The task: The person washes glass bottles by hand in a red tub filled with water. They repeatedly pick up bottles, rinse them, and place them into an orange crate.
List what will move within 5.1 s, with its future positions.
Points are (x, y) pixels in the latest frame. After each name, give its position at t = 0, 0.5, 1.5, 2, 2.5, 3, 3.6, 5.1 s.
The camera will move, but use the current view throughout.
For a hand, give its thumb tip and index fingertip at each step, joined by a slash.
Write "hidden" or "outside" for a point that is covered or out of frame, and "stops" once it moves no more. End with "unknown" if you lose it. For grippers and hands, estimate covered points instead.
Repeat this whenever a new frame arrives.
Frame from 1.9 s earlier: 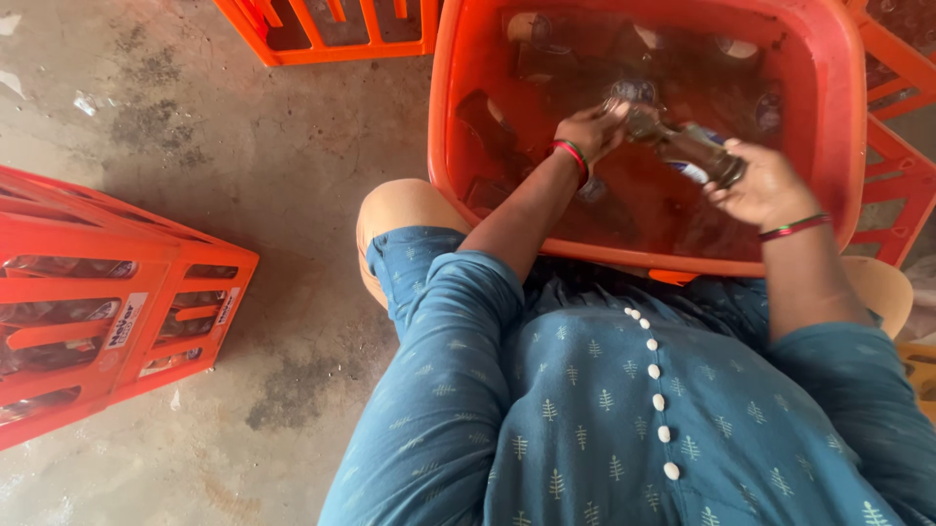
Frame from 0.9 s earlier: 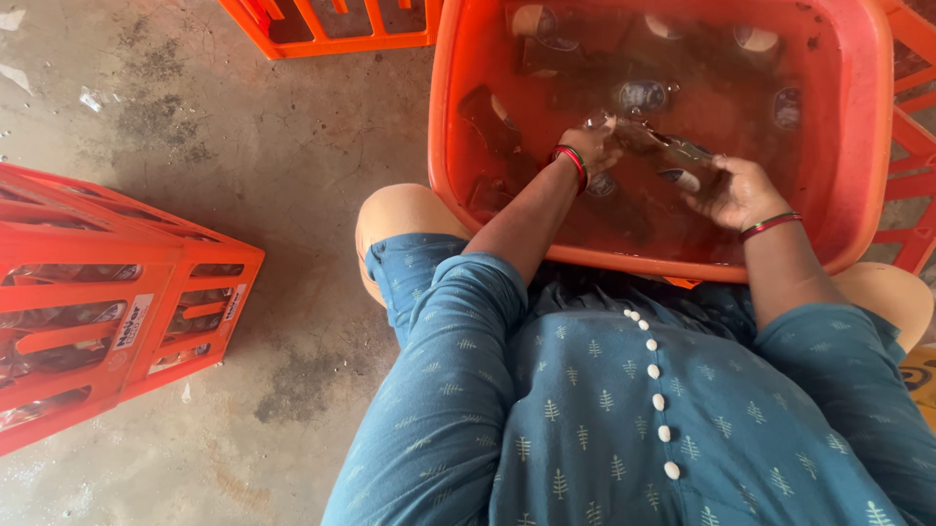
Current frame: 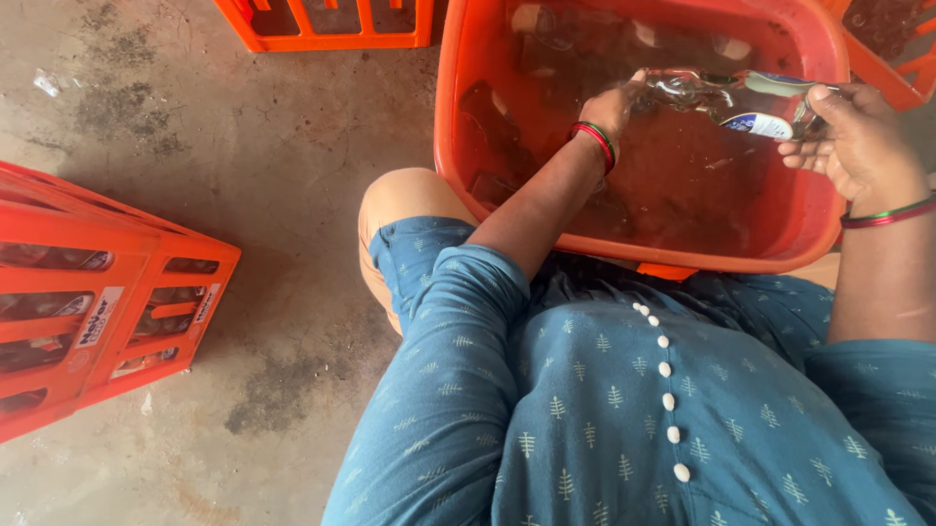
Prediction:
clear glass bottle with blue label: (736, 101) (742, 83) (658, 109) (933, 129) (818, 201) (749, 208) hidden hidden
clear glass bottle with blue label: (756, 124) (756, 124) (756, 124) (756, 124) (756, 124) (756, 124) (721, 130) (700, 131)
left hand: (642, 76)/(634, 90) (637, 71)/(634, 87) (673, 126)/(644, 74) (841, 156)/(918, 66) (663, 142)/(677, 94) (656, 174)/(678, 167) (685, 166)/(696, 160) (606, 103)/(592, 120)
right hand: (819, 88)/(801, 107) (840, 76)/(858, 60) (737, 131)/(690, 137) (893, 140)/(908, 130) (802, 200)/(829, 195) (736, 206)/(754, 198) (888, 187)/(903, 177) (776, 110)/(770, 112)

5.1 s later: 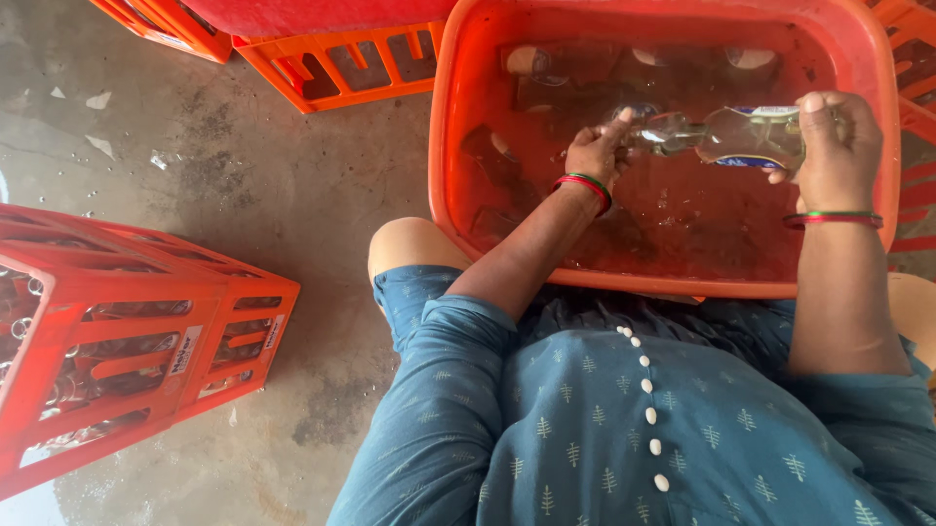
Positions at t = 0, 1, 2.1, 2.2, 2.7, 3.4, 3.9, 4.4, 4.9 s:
clear glass bottle with blue label: (720, 136) (724, 127) (715, 128) (760, 119) (744, 108) (736, 113) (738, 110) (742, 124) (719, 133)
left hand: (624, 110)/(614, 128) (626, 103)/(591, 124) (664, 100)/(658, 96) (675, 91)/(667, 86) (669, 69)/(668, 72) (695, 59)/(676, 63) (708, 61)/(684, 49) (645, 81)/(619, 85) (609, 101)/(618, 113)
right hand: (810, 102)/(806, 104) (824, 101)/(819, 104) (813, 109)/(779, 114) (814, 109)/(777, 113) (811, 110)/(766, 105) (810, 114)/(779, 106) (804, 114)/(767, 105) (832, 111)/(816, 104) (810, 120)/(814, 107)

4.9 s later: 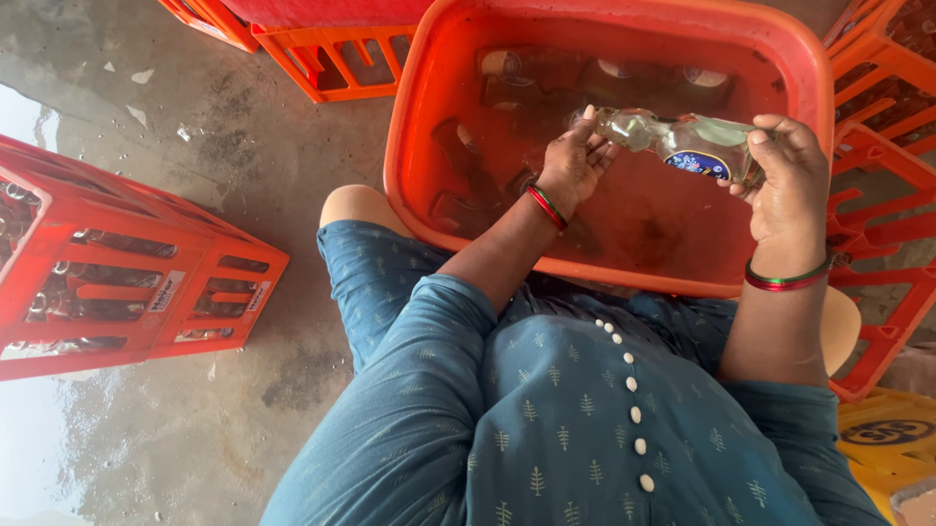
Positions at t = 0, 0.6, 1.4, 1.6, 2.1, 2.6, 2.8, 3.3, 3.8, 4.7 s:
clear glass bottle with blue label: (682, 142) (680, 142) (685, 144) (682, 146) (697, 139) (727, 140) (729, 146) (688, 151) (665, 184) (693, 147)
left hand: (590, 107)/(598, 121) (589, 115)/(602, 122) (595, 112)/(604, 121) (597, 117)/(605, 120) (606, 121)/(610, 121) (624, 132)/(629, 131) (626, 143)/(632, 141) (600, 141)/(606, 129) (586, 177)/(596, 158) (595, 143)/(596, 147)
right hand: (757, 133)/(762, 123) (761, 131)/(766, 122) (734, 157)/(760, 121) (726, 167)/(756, 126) (761, 153)/(786, 124) (797, 141)/(828, 111) (797, 149)/(830, 115) (756, 155)/(764, 128) (715, 188)/(718, 172) (755, 138)/(769, 113)

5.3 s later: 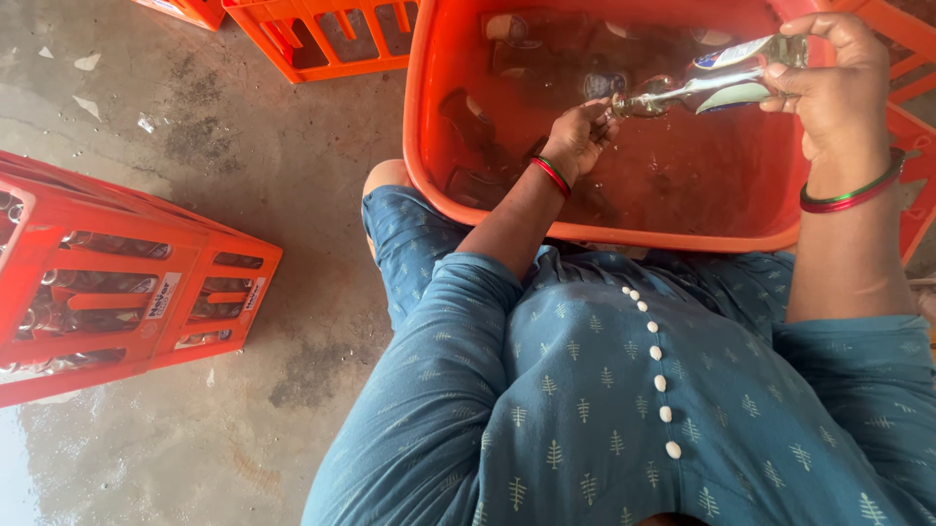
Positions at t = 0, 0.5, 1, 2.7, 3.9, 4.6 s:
clear glass bottle with blue label: (708, 83) (713, 89) (738, 55) hidden hidden hidden
clear glass bottle with blue label: (633, 42) (633, 42) hidden (630, 55) (678, 120) (684, 100)
left hand: (604, 99)/(606, 100) (610, 104)/(610, 99) (756, 111)/(759, 49) (653, 103)/(668, 76) (598, 84)/(591, 94) (622, 47)/(619, 48)
right hand: (774, 72)/(789, 34) (775, 85)/(797, 57) (757, 100)/(800, 67) unknown

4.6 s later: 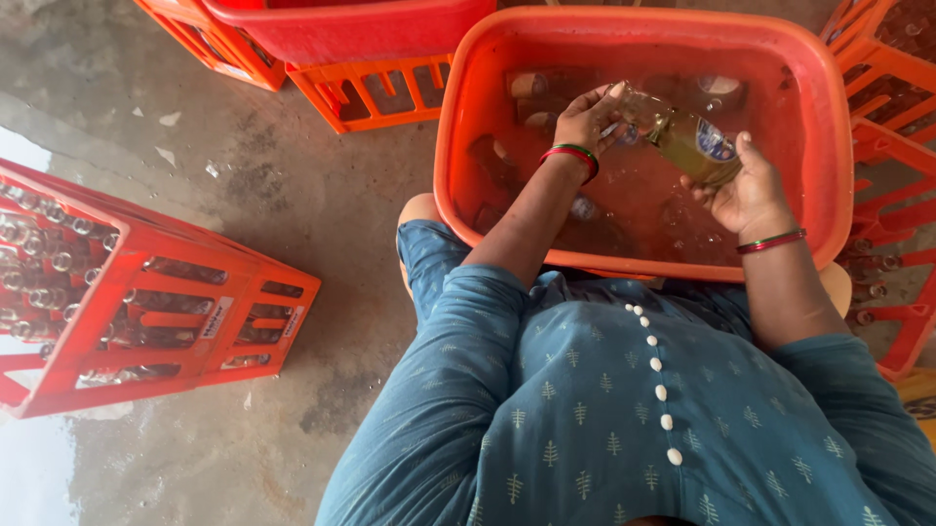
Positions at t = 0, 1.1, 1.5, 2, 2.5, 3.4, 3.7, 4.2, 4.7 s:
clear glass bottle with blue label: (676, 133) (684, 123) (681, 124) (680, 124) (684, 128) (676, 131) (691, 136) (694, 130) (691, 153)
left hand: (615, 88)/(615, 89) (595, 119)/(606, 116) (594, 127)/(604, 121) (592, 127)/(603, 122) (594, 127)/(593, 130) (587, 141)/(600, 137) (604, 119)/(612, 117) (661, 101)/(659, 97) (660, 99)/(671, 87)
right hand: (745, 129)/(711, 136) (743, 133)/(762, 113) (738, 135)/(753, 115) (735, 131)/(750, 111) (739, 134)/(755, 113) (724, 152)/(739, 129) (757, 145)/(771, 117) (761, 156)/(723, 163) (757, 157)/(720, 159)

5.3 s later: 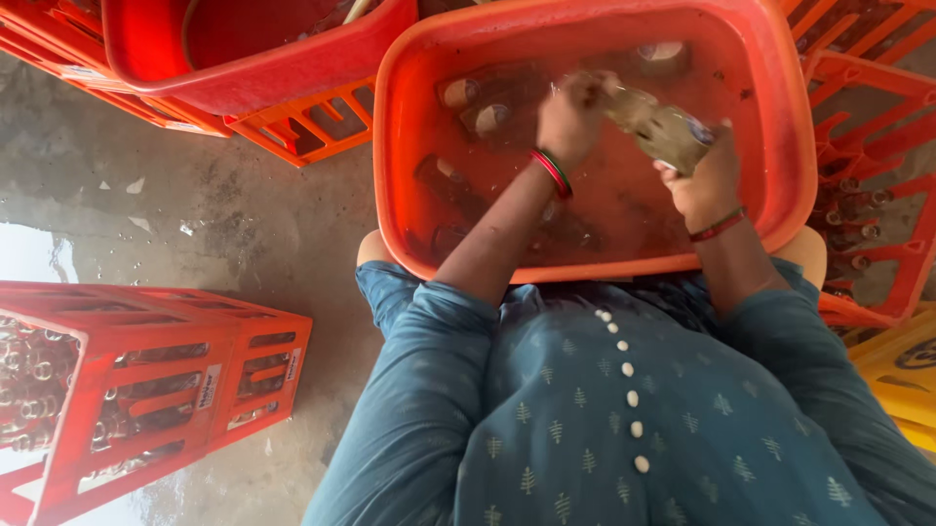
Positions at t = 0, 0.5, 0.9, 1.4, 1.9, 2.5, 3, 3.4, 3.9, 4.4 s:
clear glass bottle with blue label: (655, 124) (651, 127) (659, 134) (646, 131) (649, 151) (634, 162) (641, 158) (638, 157) stops
left hand: (589, 85)/(584, 81) (593, 99)/(591, 68) (606, 103)/(598, 84) (603, 98)/(594, 82) (576, 109)/(540, 114) (558, 127)/(543, 148) (562, 129)/(565, 146) (564, 133)/(566, 145) (566, 136)/(567, 147) (552, 133)/(561, 149)
right hand: (720, 123)/(669, 127) (722, 117)/(667, 112) (711, 135)/(670, 129) (700, 135)/(663, 142) (705, 143)/(680, 142) (690, 149)/(671, 153) (686, 144)/(684, 150) (689, 138)/(684, 150) (688, 134)/(684, 146) (687, 133)/(682, 143)

